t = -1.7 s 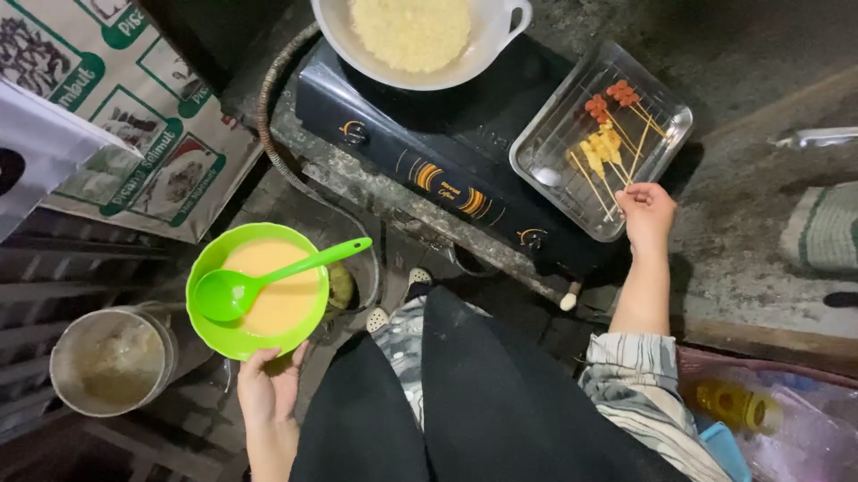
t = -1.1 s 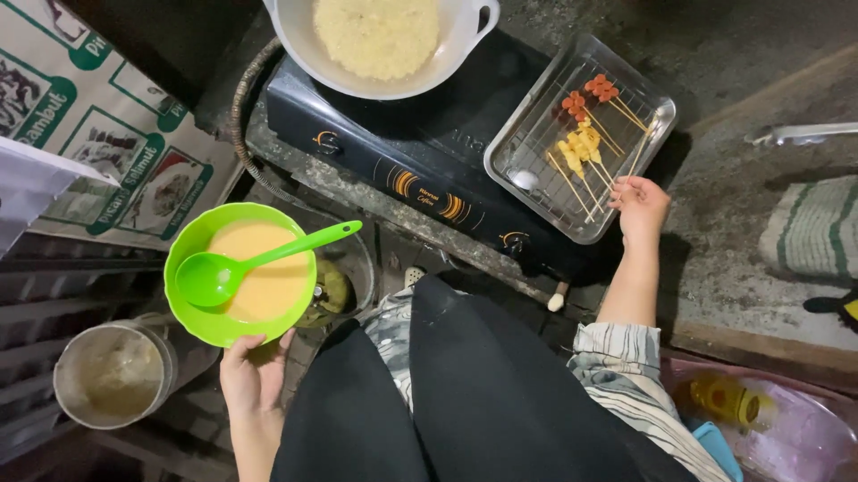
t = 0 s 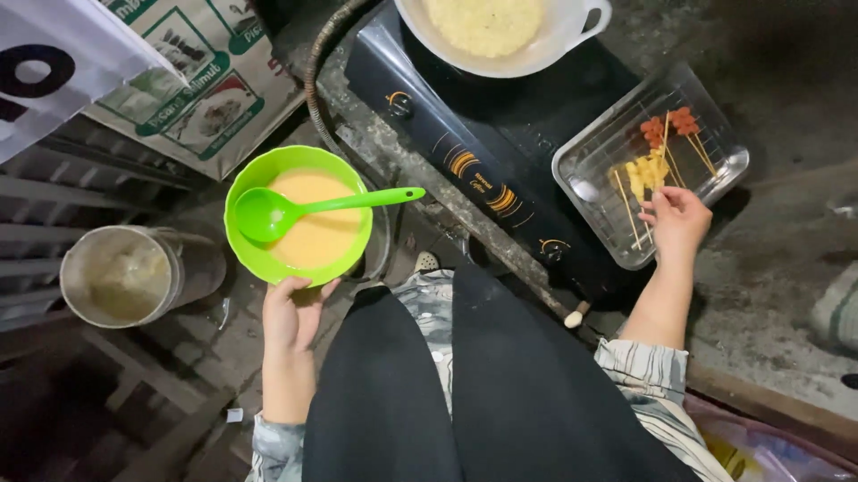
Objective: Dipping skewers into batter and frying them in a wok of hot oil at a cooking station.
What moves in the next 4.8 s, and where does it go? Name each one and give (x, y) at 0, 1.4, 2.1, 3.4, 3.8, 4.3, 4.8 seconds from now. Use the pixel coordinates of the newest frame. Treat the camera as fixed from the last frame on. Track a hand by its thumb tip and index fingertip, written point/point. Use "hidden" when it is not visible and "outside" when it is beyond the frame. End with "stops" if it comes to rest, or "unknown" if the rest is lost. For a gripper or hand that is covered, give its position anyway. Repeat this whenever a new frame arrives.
green batter bowl with ladle: (298, 217) (290, 231) (282, 234) (267, 239) (262, 244) (262, 241) (259, 236)
bamboo skewer: (664, 150) (559, 73) (545, 68) (516, 49) (499, 57) (488, 50) (470, 16)
left hand: (308, 277)/(294, 241) (310, 288)/(287, 256) (301, 288)/(276, 260) (290, 288)/(262, 262) (285, 290)/(258, 267) (284, 289)/(256, 264) (281, 281)/(253, 257)
right hand: (656, 194)/(661, 190) (601, 76)/(594, 78) (591, 66)/(584, 72) (557, 47)/(546, 52) (533, 40)/(526, 48) (518, 29)/(509, 30) (505, 16)/(493, 15)

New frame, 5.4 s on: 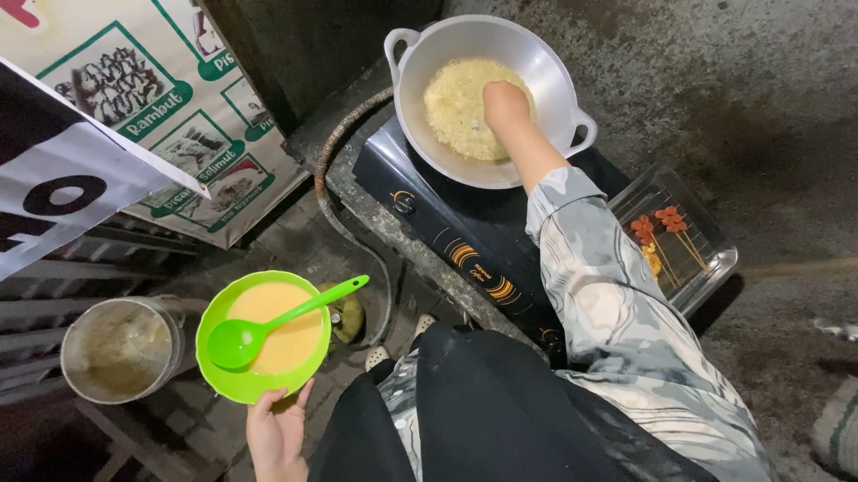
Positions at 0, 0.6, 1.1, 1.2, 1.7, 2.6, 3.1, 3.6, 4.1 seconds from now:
green batter bowl with ladle: (264, 336) (263, 342) (270, 331) (273, 330) (272, 342) (268, 342) (266, 336) (273, 330) (277, 320)
bamboo skewer: (476, 123) (487, 108) (538, 128) (523, 138) (471, 123) (457, 113) (472, 115) (506, 89) (507, 132)
left hand: (284, 384)/(258, 357) (281, 386)/(259, 363) (288, 377)/(265, 352) (289, 375)/(266, 351) (290, 390)/(260, 363) (287, 388)/(262, 362) (285, 379)/(260, 355) (290, 378)/(266, 349) (293, 367)/(267, 338)
right hand: (509, 112)/(496, 114) (517, 99)/(508, 103) (574, 124)/(573, 129) (557, 129)/(553, 133) (509, 124)/(502, 131) (499, 116)/(490, 120) (502, 114)/(500, 120) (536, 99)/(532, 102) (536, 128)/(531, 131)

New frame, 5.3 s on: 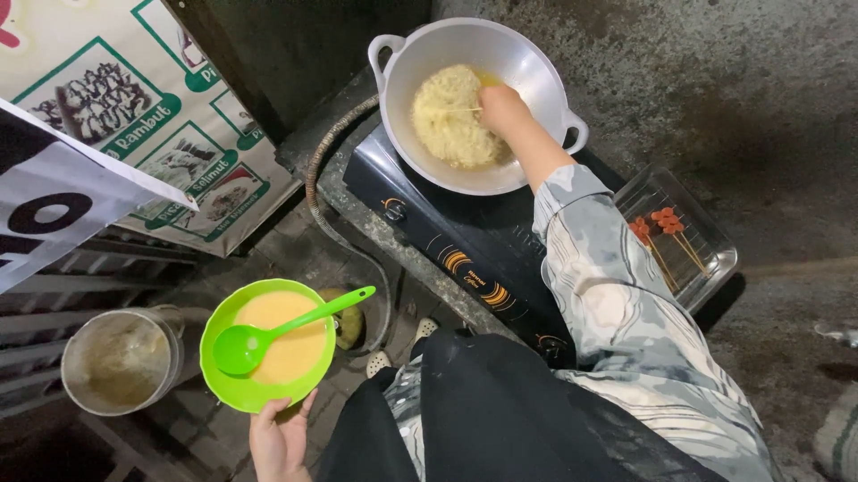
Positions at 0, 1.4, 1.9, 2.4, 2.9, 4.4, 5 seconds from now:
bamboo skewer: (461, 110) (484, 119) (475, 106) (470, 106) (458, 127) (462, 120) (463, 137)
right hand: (490, 115)/(484, 116) (516, 121)/(509, 129) (513, 112)/(503, 114) (508, 111)/(497, 116) (493, 126)/(491, 133) (502, 124)/(492, 132) (498, 138)/(498, 145)

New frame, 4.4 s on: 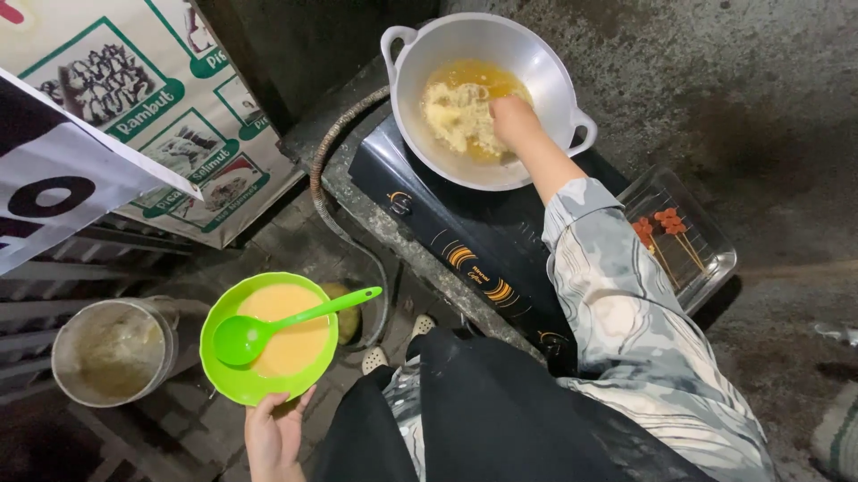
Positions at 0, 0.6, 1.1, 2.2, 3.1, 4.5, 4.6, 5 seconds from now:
bamboo skewer: (469, 116) (469, 134) (508, 127) (465, 110) (457, 102) (454, 122) (454, 124) (469, 114)
right hand: (509, 122)/(499, 129) (504, 136)/(504, 143) (545, 126)/(545, 131) (495, 124)/(494, 133) (492, 108)/(484, 114) (487, 122)/(479, 129) (489, 126)/(482, 136) (505, 115)/(500, 122)

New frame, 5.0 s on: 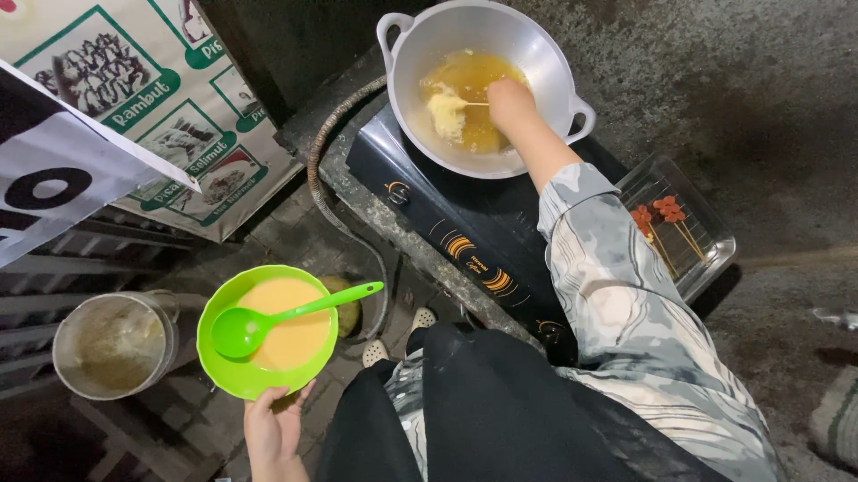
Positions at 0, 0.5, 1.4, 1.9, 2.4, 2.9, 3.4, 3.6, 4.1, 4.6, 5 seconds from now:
green batter bowl with ladle: (267, 332) (268, 332) (272, 328) (277, 322) (267, 327) (270, 320) (273, 315) (268, 318) (267, 330) stops
bamboo skewer: (466, 103) (448, 105) (523, 128) (478, 128) (449, 78) (443, 85) (472, 133) (520, 144) (515, 162) (526, 149) (513, 161)
left hand: (285, 382)/(260, 351) (286, 379)/(250, 348) (287, 383)/(262, 347) (290, 374)/(266, 343) (287, 374)/(251, 347) (288, 368)/(257, 341) (289, 365)/(261, 334) (284, 370)/(257, 338) (281, 382)/(258, 349) (279, 388)/(253, 357) (283, 383)/(257, 350)
right hand: (503, 104)/(499, 111) (480, 112)/(476, 121) (564, 128)/(558, 133) (522, 131)/(517, 138) (481, 94)/(478, 98) (480, 92)/(469, 97) (504, 139)/(501, 139) (554, 154)/(553, 156) (566, 171)/(555, 170) (572, 161)/(562, 162) (565, 170)/(557, 167)

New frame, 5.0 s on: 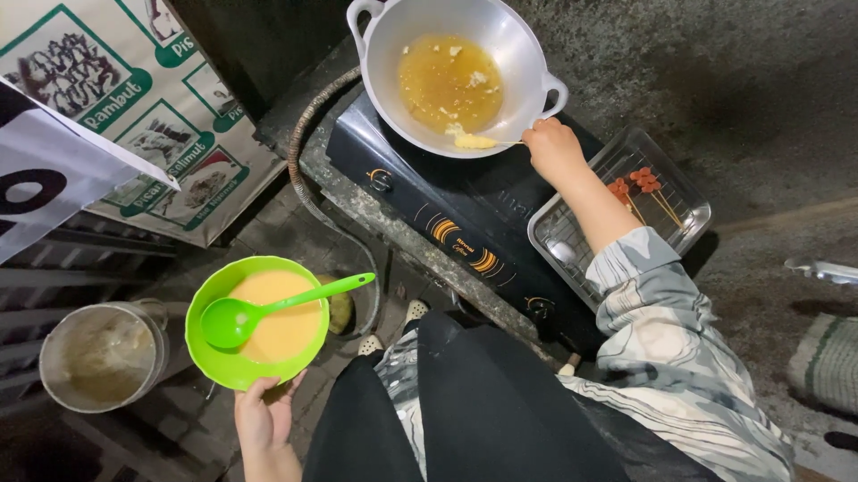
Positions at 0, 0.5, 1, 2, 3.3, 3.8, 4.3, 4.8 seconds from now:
bamboo skewer: (492, 142) (503, 119) (476, 124) (427, 95) (409, 78) (406, 71) (490, 114) (500, 145)
left hand: (275, 372)/(248, 342) (279, 360)/(257, 331) (279, 361)/(256, 331) (270, 365)/(242, 340) (267, 370)/(235, 345) (266, 379)/(236, 357) (267, 371)/(242, 338) (272, 371)/(248, 334)
right hand: (543, 148)/(535, 146) (546, 129)/(544, 136) (527, 118)/(520, 126) (461, 90)/(455, 98) (439, 87)/(436, 90) (435, 84)/(431, 88) (521, 122)/(521, 127) (545, 151)/(540, 154)

